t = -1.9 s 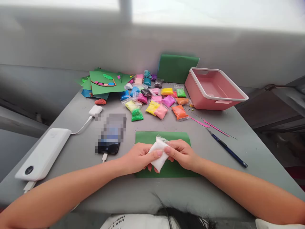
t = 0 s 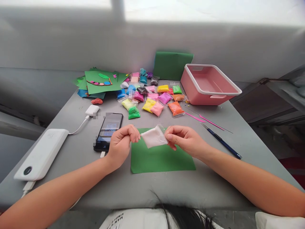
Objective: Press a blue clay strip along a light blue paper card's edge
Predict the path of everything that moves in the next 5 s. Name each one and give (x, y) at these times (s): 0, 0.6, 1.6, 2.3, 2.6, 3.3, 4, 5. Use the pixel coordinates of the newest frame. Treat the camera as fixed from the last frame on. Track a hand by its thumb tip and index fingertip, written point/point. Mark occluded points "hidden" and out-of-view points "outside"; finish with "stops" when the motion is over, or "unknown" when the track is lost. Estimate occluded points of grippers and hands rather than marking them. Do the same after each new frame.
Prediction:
bag of white clay: (154, 137) (153, 147) (153, 147) (157, 138) (161, 140) (159, 141) (155, 154) hidden
left hand: (135, 136)/(133, 145) (158, 156)/(158, 136) (151, 149)/(153, 156) (157, 155)/(155, 152) (156, 147)/(154, 154) (154, 151)/(153, 157) (155, 151)/(152, 151) (155, 165)/(158, 159)
right hand: (165, 136)/(168, 142) (160, 150)/(164, 153) (162, 150)/(162, 154) (162, 150)/(164, 156) (161, 153)/(160, 158) (160, 153)/(159, 159) (160, 150)/(160, 149) (128, 87)/(135, 85)

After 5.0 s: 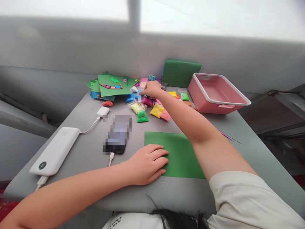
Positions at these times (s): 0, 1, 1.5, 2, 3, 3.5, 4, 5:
bag of light blue clay: (138, 95) (100, 88) (106, 97) (150, 127) (158, 146) (157, 143) (159, 143) (160, 138)
bag of darker blue clay: (130, 98) (127, 100) (123, 91) (172, 121) (173, 101) (167, 104) stops
left hand: (164, 170)/(166, 164) (111, 91)/(108, 92) (108, 95)/(108, 99) (158, 129)/(155, 129) (164, 148)/(158, 149) (163, 149)/(160, 143) (161, 145)/(157, 137) (139, 133)/(135, 126)
right hand: (138, 91)/(144, 89) (127, 101)/(128, 100) (122, 100)/(126, 99) (169, 130)/(167, 125) (180, 101)/(181, 96) (171, 148)/(170, 154) (172, 148)/(177, 153) (172, 144)/(175, 149)

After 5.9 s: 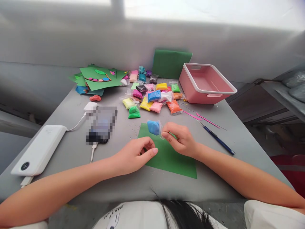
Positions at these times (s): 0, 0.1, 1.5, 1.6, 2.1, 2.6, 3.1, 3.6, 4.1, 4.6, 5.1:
bag of light blue clay: (154, 128) (156, 128) (158, 135) (157, 135) (153, 137) (152, 139) (159, 131) (194, 104) (195, 101) (166, 133) (180, 129)
green paper sheet: (167, 151) (167, 151) (167, 151) (167, 151) (167, 151) (167, 151) (167, 151) (155, 152) (154, 117) (156, 119) (154, 122)
left hand: (157, 148)/(152, 153) (156, 146)/(152, 150) (154, 147)/(152, 148) (153, 147)/(152, 149) (150, 152)/(146, 157) (152, 156)/(145, 160) (157, 151)/(151, 141) (142, 140)/(137, 135) (148, 136)/(136, 117) (153, 159)/(155, 137) (150, 164)/(154, 140)
right hand: (163, 134)/(165, 141) (163, 135)/(165, 142) (156, 149)/(159, 153) (155, 149)/(158, 154) (157, 151)/(160, 157) (157, 155)/(163, 165) (172, 135)/(174, 144) (205, 104)/(207, 115) (203, 100)/(210, 112) (174, 129)/(176, 134) (189, 126)/(194, 133)

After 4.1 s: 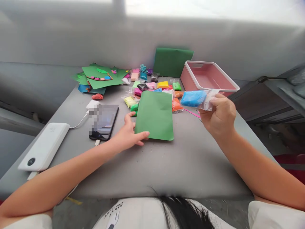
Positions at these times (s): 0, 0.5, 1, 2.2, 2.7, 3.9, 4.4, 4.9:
bag of light blue clay: (196, 99) (168, 131) (181, 126) (150, 146) (150, 143) (147, 139) (147, 136) (150, 146)
left hand: (149, 133)/(138, 115) (155, 156)/(156, 135) (152, 161)/(155, 138) (150, 145)/(154, 138) (148, 144)/(149, 135) (148, 144)/(146, 124) (150, 143)/(149, 132) (149, 147)/(152, 131)
right hand: (204, 97)/(211, 109) (175, 126)/(177, 131) (190, 123)/(195, 130) (160, 141)/(165, 150) (152, 144)/(153, 145) (160, 122)/(154, 126) (158, 131)/(154, 132) (151, 146)/(153, 148)

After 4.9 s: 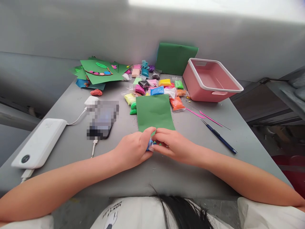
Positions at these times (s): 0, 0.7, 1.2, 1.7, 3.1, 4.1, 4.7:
bag of light blue clay: (151, 145) (150, 141) (149, 137) (150, 132) (157, 138) (157, 134) (152, 125)
small piece of blue clay: hidden (179, 106) (174, 117) hidden hidden hidden hidden
left hand: (150, 146)/(153, 130) (149, 145)/(152, 128) (150, 141)/(150, 126) (156, 136)/(152, 130) (154, 131)/(153, 131) (152, 129)/(153, 129) (146, 116)/(143, 119)
right hand: (152, 146)/(153, 147) (177, 104)/(178, 108) (175, 108)/(168, 110) (162, 121)/(160, 122) (160, 129)/(160, 132) (160, 128)/(160, 131) (169, 116)/(165, 118)

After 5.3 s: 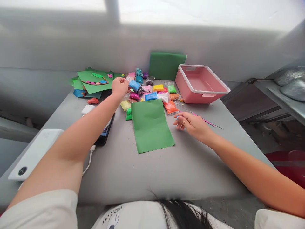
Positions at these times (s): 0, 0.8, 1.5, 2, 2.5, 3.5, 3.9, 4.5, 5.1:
green paper sheet: (152, 125) (152, 117) (163, 119) (165, 135) (155, 134) (157, 141) (161, 158) (160, 154) (161, 155)
left hand: (129, 81)/(126, 80) (143, 103)/(140, 100) (140, 123)/(126, 117) (159, 154)/(137, 125) (142, 151)/(138, 133) (142, 136)/(130, 139) (143, 142)/(131, 141) (148, 163)/(142, 153) (150, 167)/(145, 142)
right hand: (177, 118)/(173, 120) (171, 131)/(171, 119) (174, 136)/(179, 113) (185, 143)/(189, 126) (180, 143)/(180, 137) (163, 137)/(159, 125) (160, 140)/(150, 130) (150, 152)/(144, 132) (148, 153)/(143, 131)

